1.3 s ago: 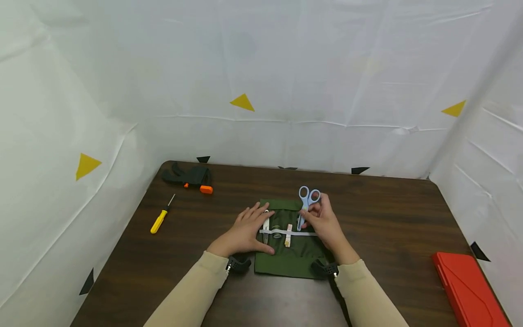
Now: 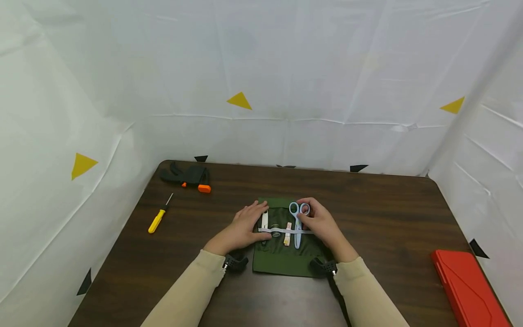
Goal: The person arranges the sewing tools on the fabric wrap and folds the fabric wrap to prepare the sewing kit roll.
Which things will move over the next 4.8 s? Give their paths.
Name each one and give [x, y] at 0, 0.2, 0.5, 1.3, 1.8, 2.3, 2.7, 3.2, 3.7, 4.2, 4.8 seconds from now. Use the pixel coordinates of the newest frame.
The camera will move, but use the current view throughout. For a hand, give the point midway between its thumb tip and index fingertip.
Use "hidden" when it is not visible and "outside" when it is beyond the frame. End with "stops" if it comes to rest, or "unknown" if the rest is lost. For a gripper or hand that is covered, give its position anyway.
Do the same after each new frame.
light blue scissors: [298, 221] [298, 223] [298, 225] [298, 228] [289, 213] [279, 196] [275, 191] [274, 191] [277, 193] [276, 195] hidden
green fabric sewing kit wrap: [286, 237] [286, 237] [286, 237] [286, 237] [282, 226] [273, 208] [277, 201] [278, 199] [281, 201] [281, 199] [280, 216]
left hand: [272, 218] [272, 218] [273, 220] [263, 210] [258, 206] [256, 203] [261, 209] [257, 207] [257, 212] [257, 208] [256, 207]
right hand: [298, 206] [296, 208] [295, 209] [297, 211] [300, 211] [294, 220] [297, 210] [299, 217] [304, 211] [305, 211] [308, 208]

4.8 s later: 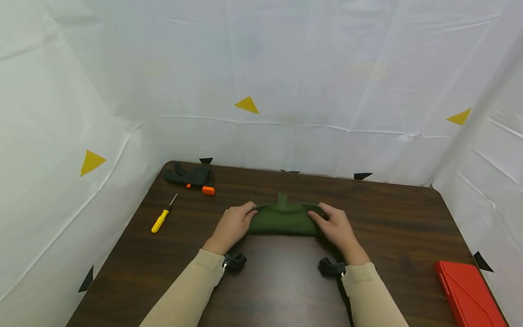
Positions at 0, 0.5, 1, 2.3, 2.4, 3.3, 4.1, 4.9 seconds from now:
green fabric sewing kit wrap: [284, 220] [283, 222] [285, 222] [287, 231] [288, 231] [285, 228] [279, 221] [280, 220]
left hand: [260, 210] [258, 203] [285, 225] [287, 230] [287, 229] [281, 223] [276, 220] [274, 217]
right hand: [311, 213] [312, 216] [310, 206] [293, 205] [292, 207] [286, 214] [278, 225] [283, 217]

